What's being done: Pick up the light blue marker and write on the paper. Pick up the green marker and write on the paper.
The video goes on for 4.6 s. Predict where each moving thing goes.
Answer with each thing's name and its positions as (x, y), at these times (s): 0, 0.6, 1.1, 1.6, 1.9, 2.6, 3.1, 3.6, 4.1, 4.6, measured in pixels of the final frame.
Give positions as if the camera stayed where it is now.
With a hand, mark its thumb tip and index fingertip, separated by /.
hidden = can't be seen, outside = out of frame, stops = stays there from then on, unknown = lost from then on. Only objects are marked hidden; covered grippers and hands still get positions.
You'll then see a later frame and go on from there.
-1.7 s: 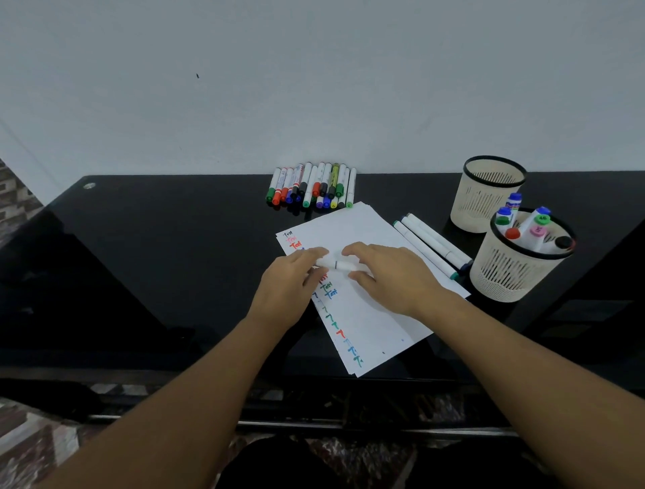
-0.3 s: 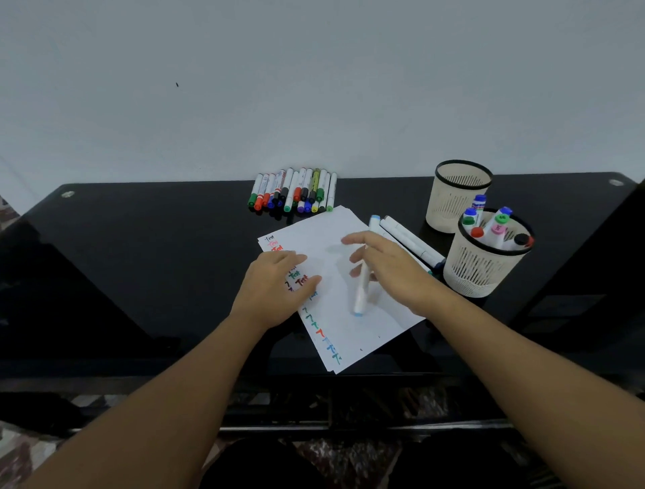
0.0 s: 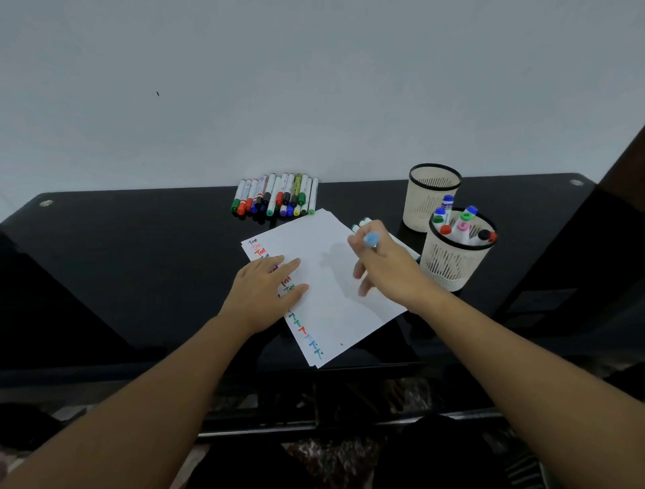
white marker with light blue ends: (369, 245) (484, 151) (478, 200) (471, 206) (467, 210) (456, 218) stops
white marker with light green ends: (313, 196) (313, 196) (313, 196) (313, 196) (313, 196) (313, 196) (313, 196) (316, 196) (296, 199) (307, 244)
left hand: (304, 283)/(296, 258) (305, 289)/(296, 263) (307, 289)/(296, 262) (307, 289)/(296, 262) (308, 288)/(296, 262) (278, 268)/(267, 250) (277, 265)/(267, 248) (277, 265)/(267, 247) (277, 264)/(265, 247) (274, 265)/(264, 238)
right hand: (352, 239)/(353, 241) (454, 149)/(463, 167) (456, 194)/(477, 195) (444, 197)/(460, 216) (439, 186)/(448, 196) (332, 230)/(319, 221) (332, 213)/(310, 205) (331, 211)/(313, 210) (304, 215)/(281, 197) (300, 241)/(299, 238)

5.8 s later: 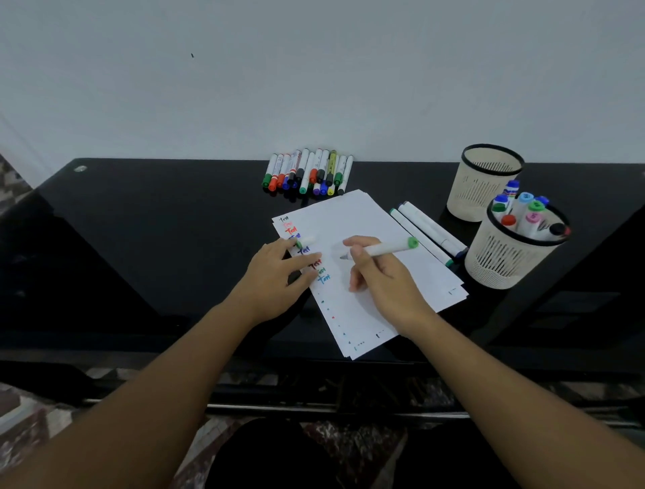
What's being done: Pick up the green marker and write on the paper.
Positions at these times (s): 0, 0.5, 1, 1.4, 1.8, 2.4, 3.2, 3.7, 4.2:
white marker with light green ends: (381, 249) (377, 263) (369, 269) (371, 269) (374, 268) (372, 268) (374, 268) (366, 268) (371, 259)
left hand: (312, 268)/(320, 250) (311, 268)/(314, 253) (311, 268)/(314, 252) (312, 268)/(314, 253) (312, 268)/(314, 253) (312, 267)/(314, 253) (313, 268)/(315, 254) (310, 245)/(294, 227) (300, 247)/(305, 235)
right hand: (354, 246)/(343, 249) (341, 271)/(341, 271) (337, 278)/(339, 277) (341, 277)/(342, 275) (342, 277)/(344, 277) (342, 276)/(344, 275) (343, 275)/(347, 275) (366, 289)/(353, 241) (362, 249)/(370, 219)

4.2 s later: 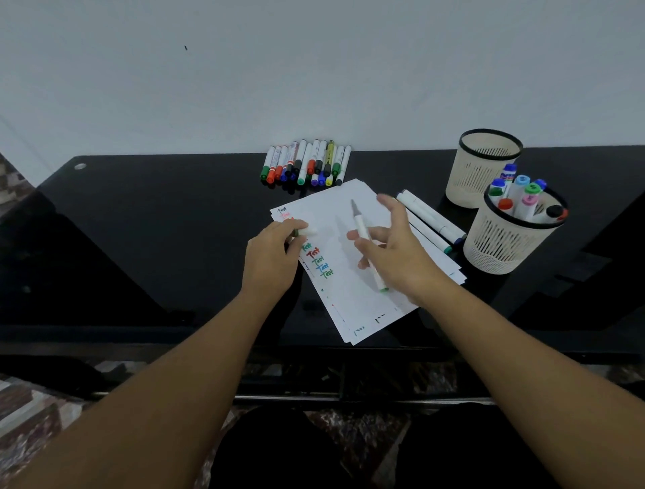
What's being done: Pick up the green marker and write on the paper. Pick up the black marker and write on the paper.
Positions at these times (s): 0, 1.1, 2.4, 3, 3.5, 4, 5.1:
white marker with light green ends: (369, 246) (343, 239) (422, 181) (622, 97) (554, 154) (547, 183) (553, 201)
left hand: (298, 237)/(303, 225) (319, 247)/(309, 224) (332, 255)/(317, 231) (334, 256)/(318, 232) (334, 256)/(319, 231) (334, 256)/(318, 231) (311, 236)/(297, 217)
right hand: (359, 236)/(367, 206) (352, 230)/(328, 205) (403, 192)/(419, 196) (583, 103)/(598, 110) (537, 155)/(543, 167) (533, 177)/(532, 182) (366, 200)/(357, 193)

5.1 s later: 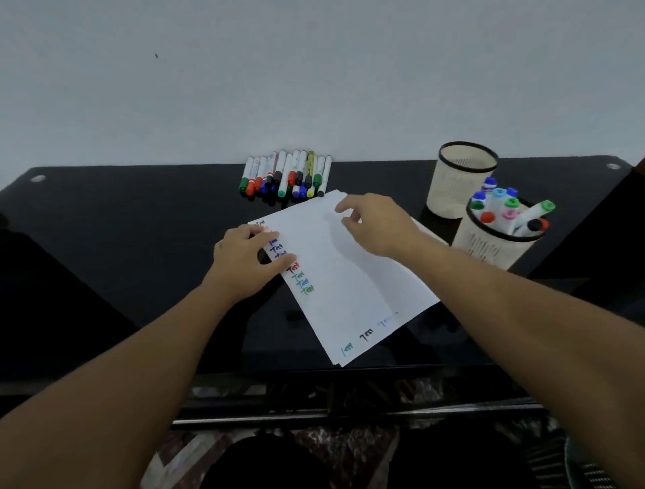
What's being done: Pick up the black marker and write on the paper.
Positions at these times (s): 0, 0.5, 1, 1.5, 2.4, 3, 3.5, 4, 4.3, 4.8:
white marker with black ends: (324, 175) (324, 175) (323, 180) (316, 174) (310, 243) (326, 245) (362, 255) (354, 276) stops
left hand: (291, 253)/(276, 233) (286, 253)/(273, 232) (286, 252)/(273, 230) (286, 252)/(273, 232) (278, 249)/(278, 234) (279, 257)/(267, 224) (287, 286)/(292, 265) stops
right hand: (345, 215)/(336, 208) (340, 197)/(315, 188) (339, 195)/(317, 193) (322, 179)/(310, 170) (291, 241)/(292, 234) (339, 245)/(311, 232) (336, 253)/(327, 264) (321, 281)/(323, 282) (320, 286)/(320, 288) (321, 285)/(320, 287)

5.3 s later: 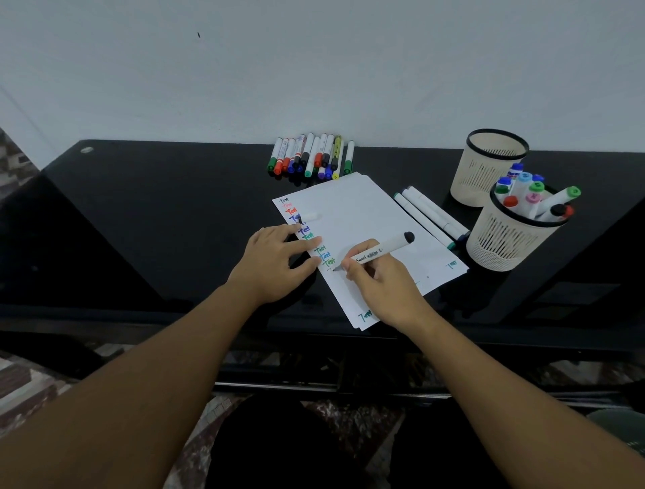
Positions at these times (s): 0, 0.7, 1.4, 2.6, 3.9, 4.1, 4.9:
white marker with black ends: (376, 250) (378, 251) (379, 251) (378, 251) (366, 230) stops
left hand: (314, 257)/(318, 240) (315, 257)/(317, 241) (314, 256)/(317, 240) (315, 256)/(317, 240) (311, 221)/(315, 211) (314, 222)/(320, 211) (328, 227)/(325, 194)
right hand: (348, 258)/(348, 261) (350, 257)/(352, 261) (349, 256)/(348, 259) (351, 256)/(350, 259) (366, 229)/(361, 223) (367, 226)/(361, 219) (355, 228)/(347, 198)

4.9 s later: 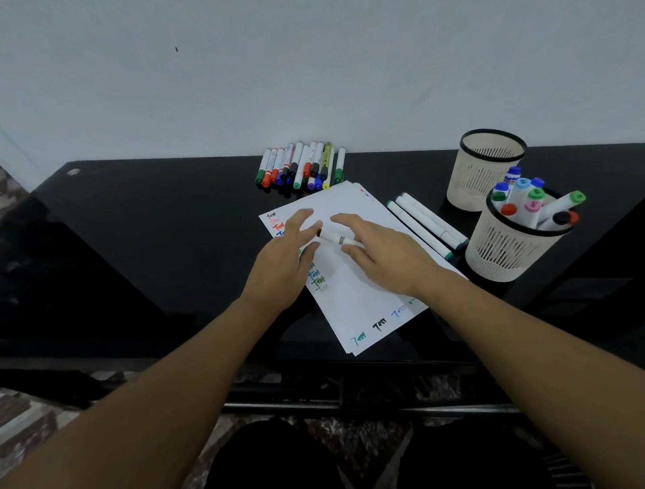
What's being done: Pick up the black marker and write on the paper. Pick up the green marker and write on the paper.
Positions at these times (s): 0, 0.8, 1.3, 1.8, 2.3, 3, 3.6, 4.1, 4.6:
white marker with black ends: (361, 245) (374, 247) (371, 245) (363, 243) (369, 244) (415, 228) (419, 223) hidden hidden
left hand: (317, 244)/(312, 209) (326, 248)/(326, 231) (316, 235)/(321, 233) (322, 239)/(332, 228) (334, 237)/(325, 183) (316, 265)/(305, 233) (308, 252)/(293, 232) stops
right hand: (345, 243)/(334, 212) (366, 247)/(363, 239) (368, 246)/(358, 234) (362, 245)/(348, 234) (362, 243)/(342, 209) (393, 220)/(395, 191) (407, 217)/(413, 202) (371, 203)/(369, 190) (353, 183)/(334, 175)

